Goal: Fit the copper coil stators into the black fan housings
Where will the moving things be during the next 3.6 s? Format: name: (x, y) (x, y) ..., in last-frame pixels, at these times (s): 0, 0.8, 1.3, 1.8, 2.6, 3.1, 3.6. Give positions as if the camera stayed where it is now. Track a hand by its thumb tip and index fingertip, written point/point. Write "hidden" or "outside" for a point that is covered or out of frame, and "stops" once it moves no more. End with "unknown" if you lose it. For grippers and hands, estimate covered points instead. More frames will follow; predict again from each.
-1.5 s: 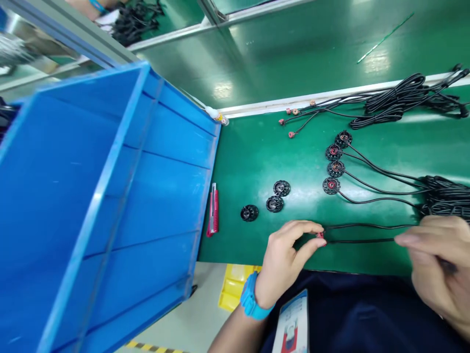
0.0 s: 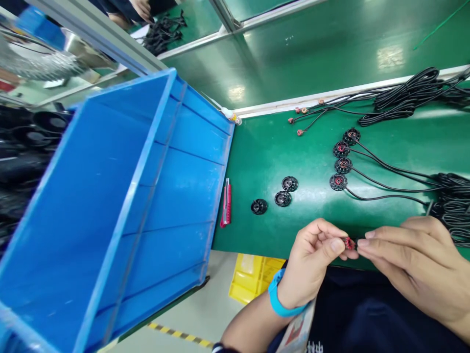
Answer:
round black fan housing: (290, 183) (290, 183) (290, 183) (290, 183) (290, 183) (290, 183) (331, 203)
round black fan housing: (283, 198) (283, 198) (283, 198) (283, 198) (283, 198) (283, 198) (305, 204)
copper coil stator with black cable: (349, 243) (353, 237) (353, 240) (347, 237) (348, 239) (460, 194) (366, 216)
thin metal tool with dark handle: (428, 211) hidden hidden (397, 248) (418, 212) (411, 221) (405, 229)
left hand: (347, 242)/(342, 241) (348, 226)/(345, 233) (353, 245)/(351, 241) (349, 244)/(342, 237) (343, 238)/(345, 237) (287, 200)/(279, 177) (333, 220)/(328, 197)
right hand: (368, 248)/(361, 248) (352, 239)/(350, 232) (354, 243)/(352, 237) (357, 243)/(351, 232) (362, 240)/(356, 242) (449, 187)/(433, 203) (374, 216)/(372, 215)

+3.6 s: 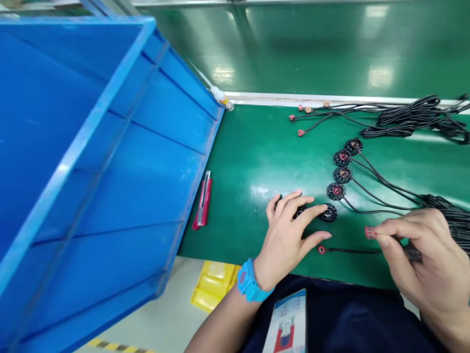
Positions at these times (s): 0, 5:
copper coil stator with black cable: (370, 232) (330, 218)
copper coil stator with black cable: (322, 250) (332, 261)
thin metal tool with dark handle: (411, 251) (436, 296)
left hand: (329, 231)/(325, 206) (338, 267)/(339, 259)
right hand: (378, 233)/(377, 233) (387, 280)/(384, 271)

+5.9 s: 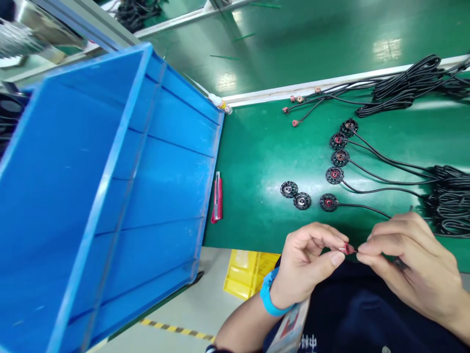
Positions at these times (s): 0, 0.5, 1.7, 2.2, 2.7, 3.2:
round black fan housing: (302, 201) (302, 201) (302, 201) (307, 205) (321, 225) (325, 227)
copper coil stator with black cable: (348, 249) (344, 246) (414, 236) outside (331, 226) (334, 222)
thin metal tool with dark handle: hidden hidden (450, 242) (424, 224) (405, 211) (407, 219)
left hand: (350, 260)/(340, 253) (348, 262)/(319, 231) (332, 232)/(320, 215) (309, 215)/(317, 207) (321, 234)/(327, 208) (333, 234)/(334, 201)
right hand: (363, 249)/(364, 256) (358, 248)/(350, 246) (415, 231)/(410, 235) outside (344, 231)/(336, 226) (348, 239)/(338, 232)

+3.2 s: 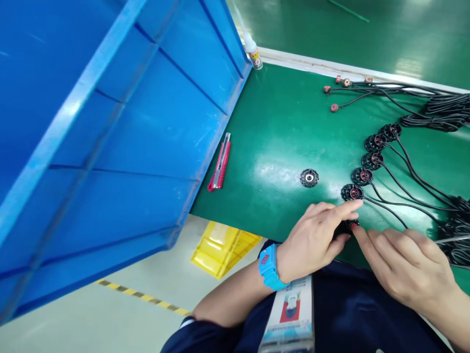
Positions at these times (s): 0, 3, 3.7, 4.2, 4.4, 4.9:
round black fan housing: (345, 227) (353, 213) (359, 202) hidden hidden hidden
copper coil stator with black cable: (353, 225) (348, 217) (349, 200) hidden hidden hidden
thin metal tool with dark handle: (444, 240) hidden outside hidden hidden hidden
left hand: (346, 235)/(365, 203) (339, 227)/(344, 219) (355, 219)/(400, 165) (448, 223)/outside (459, 217)/outside (347, 110)/(365, 87)

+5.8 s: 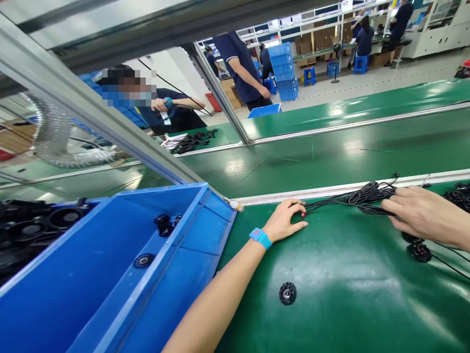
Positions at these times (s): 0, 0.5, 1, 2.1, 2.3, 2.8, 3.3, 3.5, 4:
bunch of black cables with copper stators: (367, 197) (356, 206) (367, 206) (363, 201) (363, 202) (365, 203) (367, 201) stops
left hand: (306, 224)/(304, 216) (296, 229)/(295, 230) (302, 232)/(297, 229) (299, 211)/(299, 207) (298, 222)/(300, 219) (294, 207)/(293, 209) (306, 229)/(301, 229) (308, 229)/(298, 230) (303, 219)/(302, 216)
right hand: (389, 216)/(391, 216) (362, 199)/(355, 193) (383, 216)/(381, 213) (361, 187)/(360, 180) (365, 187)/(366, 180) (369, 202)/(368, 195) (375, 188)/(371, 189) (381, 185)/(378, 186) (385, 203)/(387, 197)

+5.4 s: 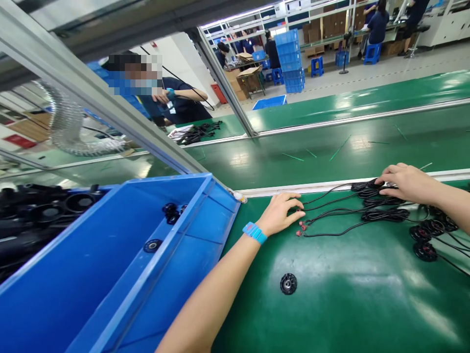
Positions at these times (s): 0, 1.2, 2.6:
bunch of black cables with copper stators: (375, 200) (374, 200) (321, 276)
left hand: (304, 215)/(303, 213) (317, 237)/(312, 218) (109, 352)/(93, 318)
right hand: (379, 191)/(378, 185) (386, 222)/(370, 178) unknown

